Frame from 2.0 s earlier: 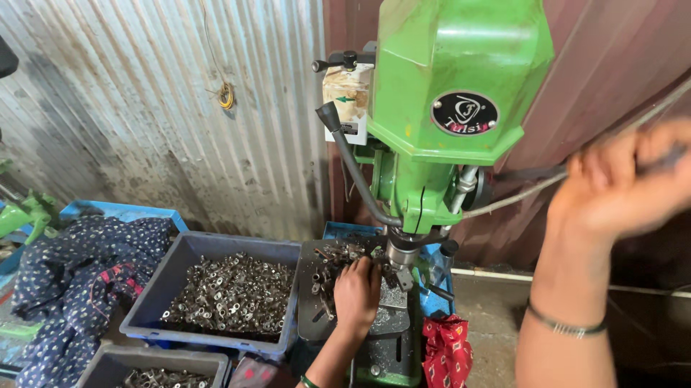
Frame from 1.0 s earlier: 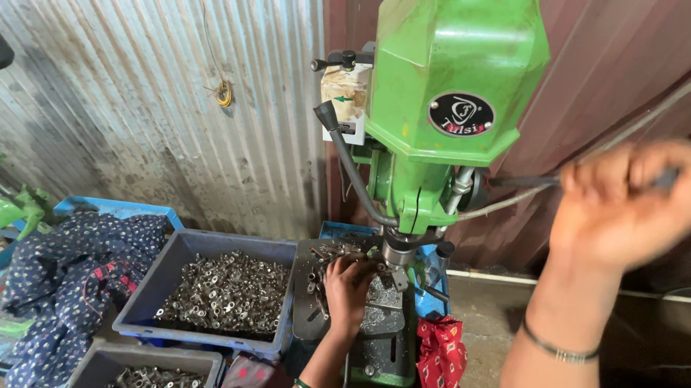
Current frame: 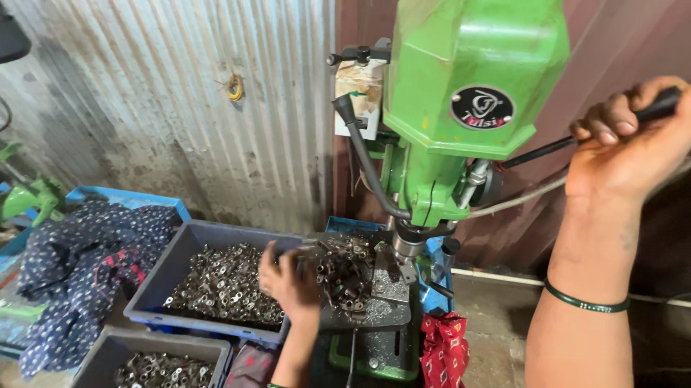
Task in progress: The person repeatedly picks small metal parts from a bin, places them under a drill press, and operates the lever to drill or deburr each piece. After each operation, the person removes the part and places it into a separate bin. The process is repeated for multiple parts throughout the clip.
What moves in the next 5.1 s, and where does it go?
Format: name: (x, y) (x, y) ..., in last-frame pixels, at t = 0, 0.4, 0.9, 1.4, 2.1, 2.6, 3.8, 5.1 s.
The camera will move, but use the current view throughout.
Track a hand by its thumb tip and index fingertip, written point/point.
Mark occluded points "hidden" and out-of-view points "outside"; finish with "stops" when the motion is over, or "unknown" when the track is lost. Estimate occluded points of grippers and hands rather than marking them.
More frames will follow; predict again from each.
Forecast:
black drill press feed lever: (581, 138) (578, 140) (574, 142) (576, 142) (575, 144) (575, 146) (559, 243) (581, 155)
small metal part: hidden hidden (367, 261) (387, 261) stops
left hand: (316, 258)/(303, 248) (336, 277)/(325, 260) (370, 273)/(365, 255) (391, 269)/(381, 257) (383, 274)/(377, 260) (385, 274)/(378, 261) (384, 270)/(379, 255) (378, 267)/(376, 259)
right hand: (689, 101)/(638, 125) outside/(631, 136) outside/(627, 138) outside/(628, 142) outside/(627, 143) (688, 119)/(628, 144) (646, 295)/(594, 299) (690, 141)/(633, 164)

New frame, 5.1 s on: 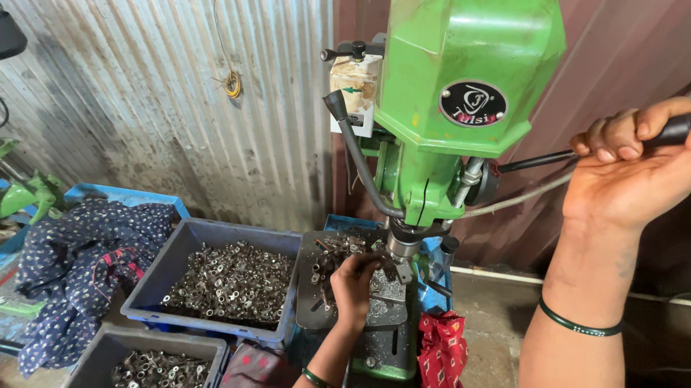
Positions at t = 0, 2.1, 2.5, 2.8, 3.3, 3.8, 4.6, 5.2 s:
black drill press feed lever: (583, 152) hidden hidden (568, 146) (573, 146) (565, 234) (578, 126) (574, 155)
small metal part: hidden hidden (353, 253) (374, 251) (386, 267) stops
left hand: (376, 265)/(375, 257) (324, 264)/(317, 259) (372, 253)/(363, 248) (387, 254)/(376, 251) (387, 276)/(379, 267) (386, 273)/(373, 256) (378, 259)/(376, 267) (386, 270)/(383, 259)

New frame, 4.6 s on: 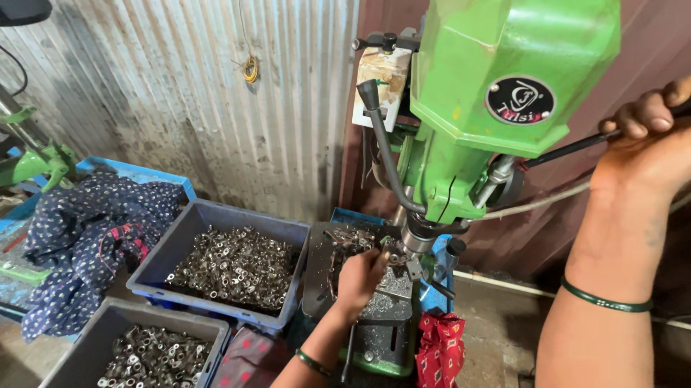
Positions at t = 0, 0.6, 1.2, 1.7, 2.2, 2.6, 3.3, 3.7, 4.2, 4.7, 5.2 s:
black drill press feed lever: (602, 137) (597, 166) (585, 252) (599, 152) (597, 151) (599, 153) (598, 164) (579, 253) (602, 158) (602, 155) (601, 162)
small metal part: hidden hidden hidden hidden hidden (355, 259) (393, 257) (393, 258) (393, 258) stops
left hand: (385, 256)/(382, 263) (392, 267)/(389, 256) (391, 267)/(389, 257) (332, 249)/(325, 228) (334, 257)/(327, 250) (354, 267)/(353, 256) (397, 265)/(386, 254) (391, 266)/(375, 240) (380, 251)/(376, 256) (385, 263)/(384, 255) (393, 267)/(391, 259)
right hand: outside/(671, 128) outside/(666, 184) (686, 323)/(623, 310) outside/(668, 150) outside/(663, 148) outside/(665, 153) outside/(666, 179) (685, 329)/(616, 312) outside/(671, 173) outside/(670, 157) outside/(665, 175)

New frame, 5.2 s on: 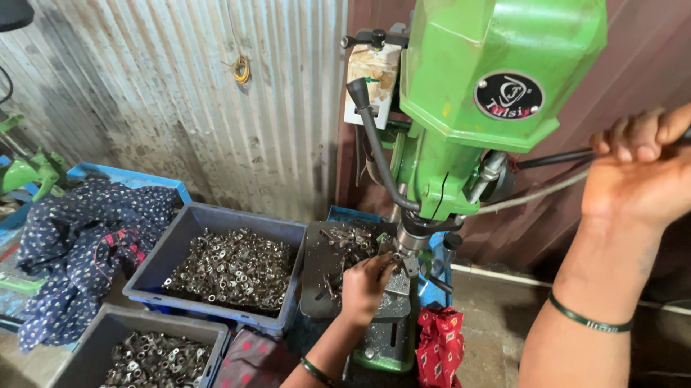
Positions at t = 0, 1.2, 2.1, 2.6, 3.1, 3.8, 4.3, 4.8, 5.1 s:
black drill press feed lever: (594, 153) (614, 110) (583, 205) (592, 142) (595, 141) (592, 164) (570, 234) (584, 208) (603, 124)
small metal part: hidden hidden hidden hidden (333, 249) (388, 256) stops
left hand: (391, 264)/(389, 256) (388, 261)/(387, 251) (387, 262)/(386, 253) (330, 253)/(325, 241) (338, 253)/(334, 245) (382, 271)/(385, 257) (381, 274)/(384, 251) (368, 255)/(360, 244) (378, 255)/(377, 264)
right hand: (690, 136)/(657, 164) (690, 81)/(666, 106) (677, 219)/(644, 237) (672, 111)/(656, 142) outside/(663, 128) outside/(664, 173) (666, 287)/(623, 289) outside/(654, 233) outside/(664, 102)

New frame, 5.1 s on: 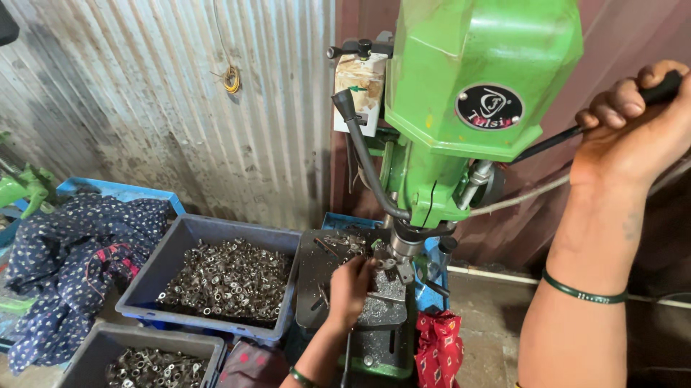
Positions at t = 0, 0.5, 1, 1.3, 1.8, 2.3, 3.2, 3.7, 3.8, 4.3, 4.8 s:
black drill press feed lever: (588, 126) (583, 145) (562, 227) (557, 236) (582, 132) (578, 136) (578, 134) (569, 239) (573, 243) (584, 144) (585, 140)
left hand: (373, 262)/(373, 270) (380, 273)/(374, 265) (379, 264)/(378, 254) (382, 265)/(379, 256) (339, 257)/(340, 249) (341, 279)/(332, 264) (383, 272)/(376, 262) (379, 274)/(382, 256) (377, 276)/(381, 256) (371, 254)/(365, 265) (374, 267)/(375, 257)
right hand: (686, 90)/(646, 103) (687, 120)/(646, 134) (673, 249)/(620, 256) (652, 289)/(601, 289) (682, 103)/(650, 122) (670, 104)/(642, 119) (669, 103)/(642, 112) (668, 294)/(617, 297) (668, 301)/(616, 299) (681, 130)/(648, 149) outside/(640, 137)

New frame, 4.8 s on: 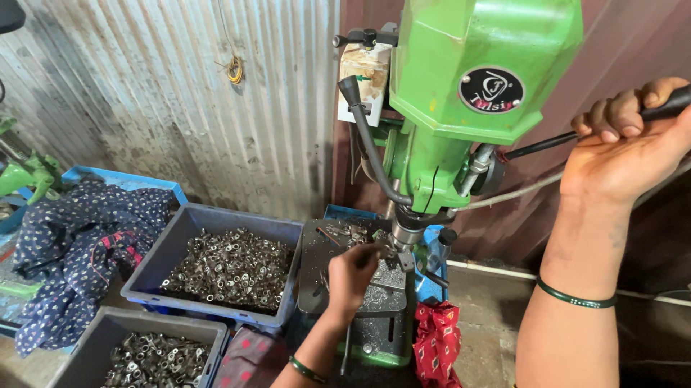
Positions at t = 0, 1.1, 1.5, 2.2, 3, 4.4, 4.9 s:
black drill press feed lever: (585, 133) (581, 156) (576, 148) (576, 155) (579, 158) (595, 129) (589, 129)
small metal part: hidden hidden hidden hidden (373, 257) (386, 251) (388, 252)
left hand: (375, 257)/(376, 248) (364, 255)/(363, 246) (320, 277)/(315, 258) (328, 286)/(330, 274) (376, 267)/(374, 258) (381, 248)/(378, 259) (385, 260)/(381, 250)
right hand: outside/(639, 129) (674, 145)/(648, 166) (640, 121)/(638, 158) (669, 135)/(648, 163) (670, 140)/(647, 165) outside/(646, 121) outside/(643, 124)

